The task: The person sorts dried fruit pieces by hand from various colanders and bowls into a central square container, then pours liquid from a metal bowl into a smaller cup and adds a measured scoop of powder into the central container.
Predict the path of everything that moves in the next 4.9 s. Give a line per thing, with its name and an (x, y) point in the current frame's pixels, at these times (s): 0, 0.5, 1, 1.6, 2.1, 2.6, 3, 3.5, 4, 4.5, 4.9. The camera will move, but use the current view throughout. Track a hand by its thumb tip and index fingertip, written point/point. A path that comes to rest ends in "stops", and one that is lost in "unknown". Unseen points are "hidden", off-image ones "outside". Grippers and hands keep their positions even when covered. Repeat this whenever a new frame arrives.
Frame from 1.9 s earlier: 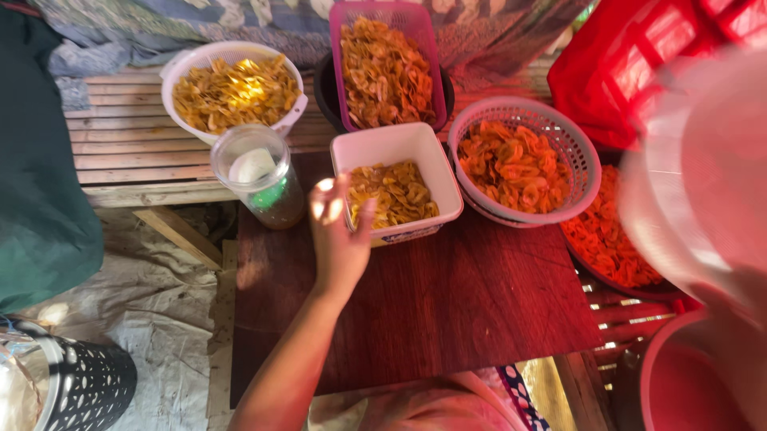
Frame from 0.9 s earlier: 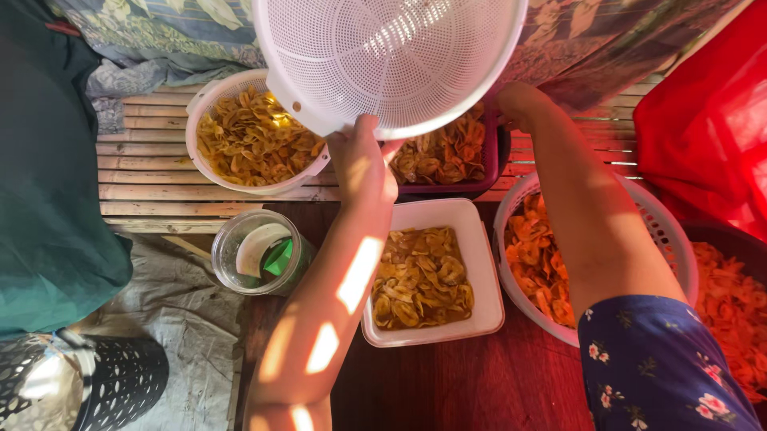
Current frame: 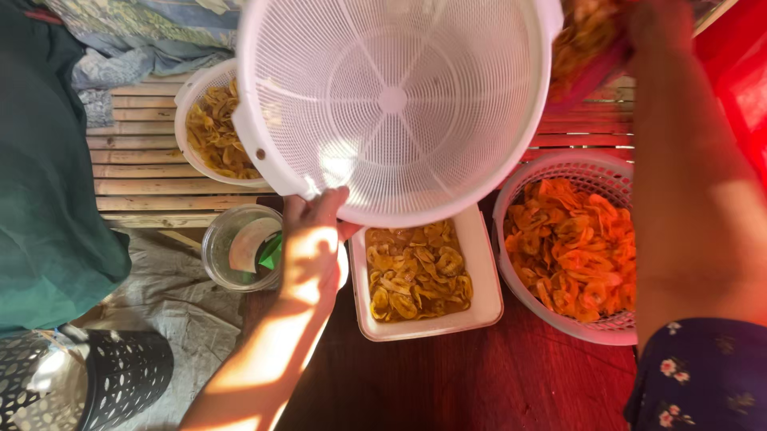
white fine-mesh colander: (393, 96) (460, 147) (457, 142) (450, 133) (454, 129) (381, 76) (313, 52) (440, 43) (667, 48) (623, 88) (597, 114)
pink rectangular basket: (581, 48) (615, 15) (493, 58) (484, 50) (540, 43) (614, 16) (438, 100) (443, 139) (445, 97) (424, 89) (422, 91)
left hand: (340, 188)/(330, 179) (390, 191)/(389, 174) (384, 172)/(381, 154) (372, 170)/(369, 158) (368, 167)/(361, 158) (304, 150)/(306, 127) (247, 132)/(260, 99) (362, 83)/(357, 68) (409, 102)/(380, 68) (365, 130)/(359, 123) (373, 129)/(357, 114)
right hand: (549, 27)/(552, 20) outside (578, 31)/(576, 22) (618, 42)/(625, 20) (659, 27)/(663, 14) (661, 3)/outside (482, 78)/(488, 75) (585, 3)/(545, 25) (686, 86)/(678, 77) (634, 136)/(603, 151) (652, 242)/(640, 229)

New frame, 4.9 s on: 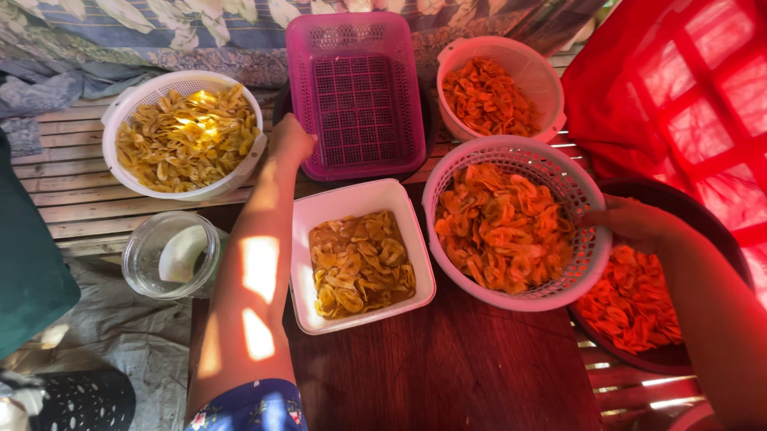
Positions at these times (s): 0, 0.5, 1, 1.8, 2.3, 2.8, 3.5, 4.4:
pink rectangular basket: (356, 96) (351, 92) (335, 110) stops
pale large-holed colander: (515, 223) (540, 206) (567, 180) (561, 201) (448, 57) (385, 15) (340, 24) (412, 41)
left hand: (312, 137)/(295, 124) (303, 137)/(292, 115) (335, 143)/(304, 111) (307, 257)/(289, 204) (305, 140)/(280, 104) (313, 133)/(291, 101) (311, 139)/(288, 102) (355, 73)/(352, 74)
right hand: (582, 219)/(573, 209) (620, 210)/(615, 192) (659, 186)/(660, 164) (650, 206)/(651, 178) (531, 37)/outside (412, 31)/(413, 11) (417, 65)/(384, 31) (473, 59)/(496, 27)

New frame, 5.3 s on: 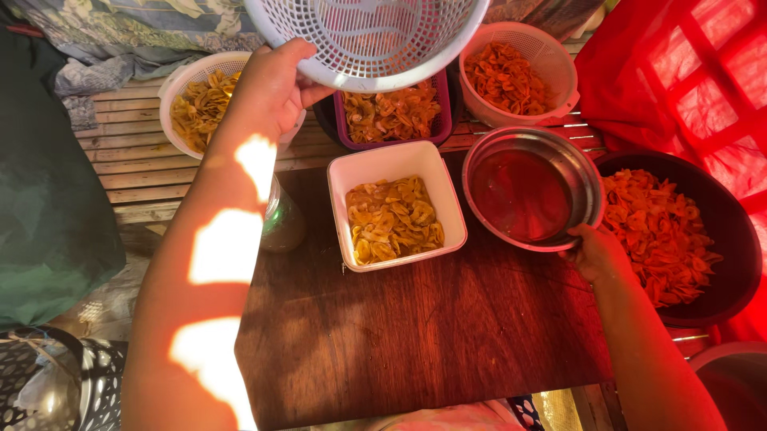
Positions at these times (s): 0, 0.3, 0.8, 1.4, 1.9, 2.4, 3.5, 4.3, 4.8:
pale large-holed colander: (368, 22) (368, 44) (383, 88) outside (104, 282) (115, 292) (127, 292) (123, 293) (114, 292)
metal bowl: (532, 188) (562, 167) (547, 128) (357, 97) (298, 95) (291, 93) (256, 93) (166, 111) (147, 139)
left hand: (308, 46)/(319, 40) (306, 79)/(315, 76) (277, 140)/(299, 140) (4, 261)/(8, 242) (126, 360)/(119, 345) (146, 365)/(137, 346) (147, 373)/(131, 353) (149, 368)/(133, 348) (142, 367)/(126, 351)
right hand: (574, 226)/(575, 219) (608, 211)/(606, 203) (599, 163)/(595, 157) (440, 113)/(433, 105) (384, 88)/(379, 77) (374, 81)/(365, 66) (344, 65)/(339, 39) (313, 111)/(307, 41) (318, 152)/(308, 98)

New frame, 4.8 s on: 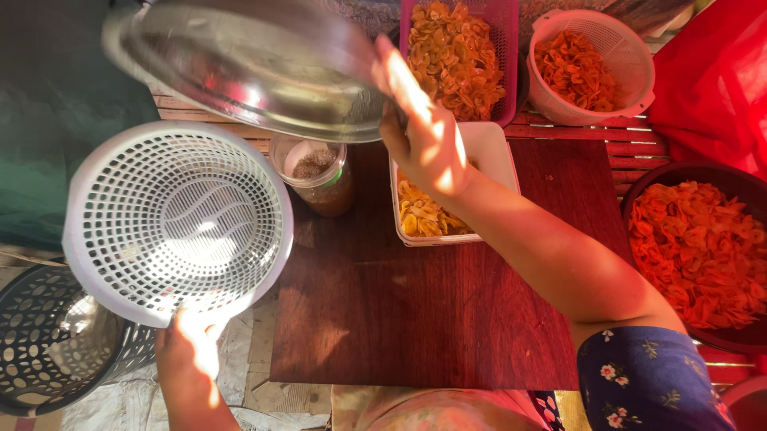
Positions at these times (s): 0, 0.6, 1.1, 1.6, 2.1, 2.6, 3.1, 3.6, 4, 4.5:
pale large-holed colander: (180, 224) (175, 140) (634, 120) (623, 165) (623, 165) (623, 165) (608, 162) (628, 163) (636, 168) (651, 166)
metal bowl: (258, 66) (607, 111) (569, 213) (589, 225) (589, 225) (589, 225) (589, 225) (589, 225) hidden hidden
white square container: (453, 186) (453, 186) (453, 186) (453, 186) (464, 159) (700, 77) (688, 89) (695, 129) (695, 133) (716, 129)
left hand: (189, 301)/(174, 285) (157, 267)/(139, 242) (533, 160)/(540, 163) (495, 191)/(480, 154) (405, 213)/(387, 169) (543, 157)/(507, 137) (531, 161)/(519, 141) (531, 159)/(522, 129) stops
right hand: (392, 114)/(397, 55) (619, 182)/(628, 164) (614, 223)/(598, 222) (531, 235)/(515, 224) (523, 219)/(519, 170) (712, 153)/outside (690, 166)/(699, 133) (705, 186)/(717, 163) (717, 190)/(734, 165) (735, 201)/(755, 164)

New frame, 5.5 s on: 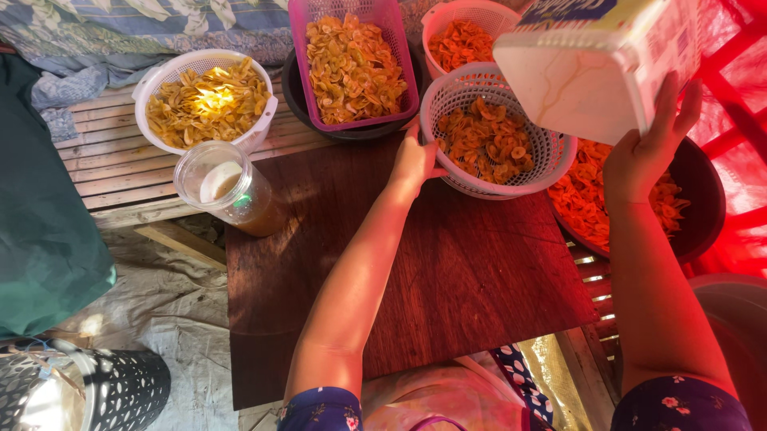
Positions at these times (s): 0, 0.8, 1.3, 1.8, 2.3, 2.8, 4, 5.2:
white square container: (593, 62) (590, 67) (588, 65) (466, 68) (337, 219) (363, 217) (369, 210) (369, 206)
handful of banana chips: hidden hidden hidden hidden hidden (623, 194) (613, 91) (364, 224)
left hand: (435, 143)/(424, 120) (421, 138)/(398, 117) (407, 134)/(387, 114) (368, 116)/(342, 81) (293, 266)/(283, 245) (316, 254)/(307, 234) (323, 243)/(315, 223) (323, 243)/(315, 224)
right hand: (642, 138)/(668, 82) (637, 143)/(647, 93) (637, 146)/(653, 93) (511, 128)/(508, 83) (618, 147)/(653, 143) (581, 211)/(629, 187) (599, 90)/(605, 72) (568, 228)/(617, 197)

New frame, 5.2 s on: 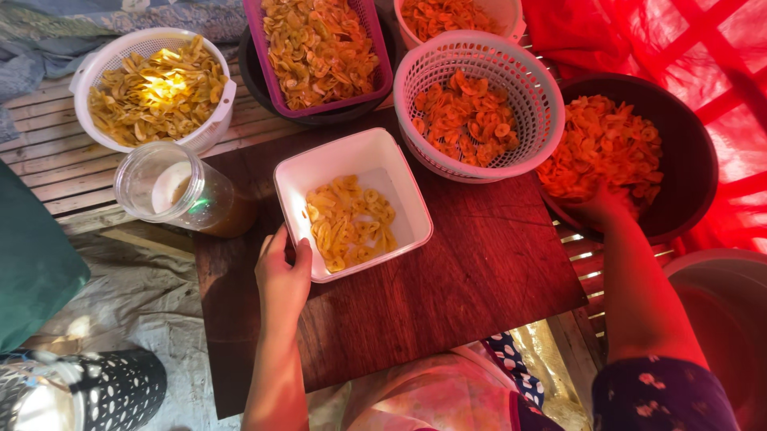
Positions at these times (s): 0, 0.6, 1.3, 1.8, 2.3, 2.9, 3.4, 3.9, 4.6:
clear plastic cup: (180, 189) (180, 189) (180, 189) (180, 189) (180, 189) (180, 189) (190, 183) (231, 180) (236, 178)
handful of banana chips: (584, 186) (582, 189) (632, 178) (664, 150) (504, 88) (326, 224) stops
left hand: (305, 240)/(295, 220) (306, 241)/(296, 220) (305, 239)/(295, 218) (309, 233)/(300, 211) (308, 230)/(299, 210) (304, 229)/(282, 210) (144, 182)/(144, 176) (199, 173)/(192, 159) (199, 165)/(200, 164)
right hand: (559, 206)/(608, 172) (564, 211)/(592, 176) (630, 170)/(637, 153) (665, 144)/(674, 124) (521, 99)/(507, 62) (384, 156)/(382, 147) (211, 179)/(207, 165) (248, 186)/(250, 182) (288, 161)/(284, 164)

